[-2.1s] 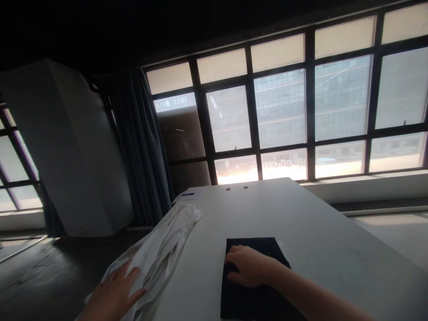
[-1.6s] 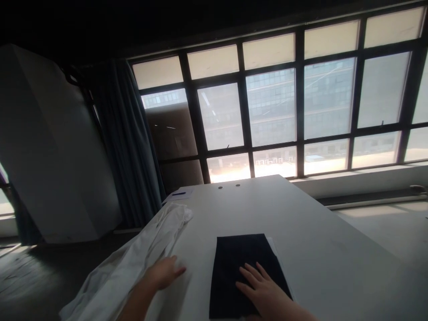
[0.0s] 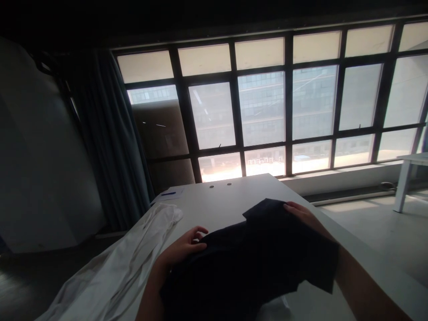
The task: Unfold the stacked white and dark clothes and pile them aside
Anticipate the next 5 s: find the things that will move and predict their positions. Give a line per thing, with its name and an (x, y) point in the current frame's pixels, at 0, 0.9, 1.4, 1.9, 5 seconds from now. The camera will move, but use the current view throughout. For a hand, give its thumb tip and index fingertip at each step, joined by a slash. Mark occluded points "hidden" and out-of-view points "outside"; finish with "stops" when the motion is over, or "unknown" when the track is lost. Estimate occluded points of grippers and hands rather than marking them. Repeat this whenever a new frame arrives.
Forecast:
dark garment: (247, 260) (253, 270) (281, 246) (314, 260) (117, 269)
left hand: (205, 248)/(207, 236) (248, 300)/(255, 291) (256, 264)/(257, 240) (229, 221)/(231, 219) (114, 320)/(111, 285)
right hand: (284, 213)/(282, 212) (283, 238)/(271, 230) (327, 192)/(308, 190) (351, 210)/(323, 201) outside/(240, 279)

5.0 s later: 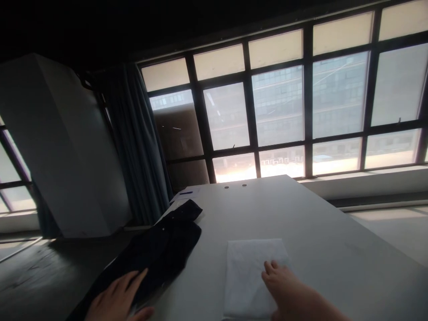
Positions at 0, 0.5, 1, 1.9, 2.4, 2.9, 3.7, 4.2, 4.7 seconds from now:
dark garment: (150, 259) (167, 251) stops
white garment: (256, 276) (258, 270) (265, 270) (277, 272) (272, 273) (279, 271) (274, 272) (274, 270) (277, 270)
left hand: (149, 304)/(145, 273) (251, 254)/(244, 236) (252, 270)/(245, 242) (266, 294)/(258, 253) outside/(279, 291) unknown
right hand: outside/(262, 282) (265, 312)/(260, 290) (267, 296)/(260, 286) (300, 244)/(300, 239) (291, 249)/(290, 252) (335, 231)/(339, 234) (284, 257)/(287, 262) (310, 237)/(317, 230) (312, 236)/(310, 238)

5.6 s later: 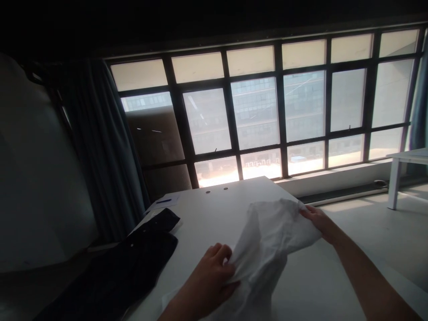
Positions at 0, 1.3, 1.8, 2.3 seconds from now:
white garment: (261, 254) (266, 273) (239, 274) (117, 249)
left hand: (234, 283)/(230, 283) (259, 308)/(259, 290) unknown
right hand: (300, 210)/(299, 210) (271, 242)/(274, 230) (256, 234)/(253, 227) (157, 223)/(160, 215)

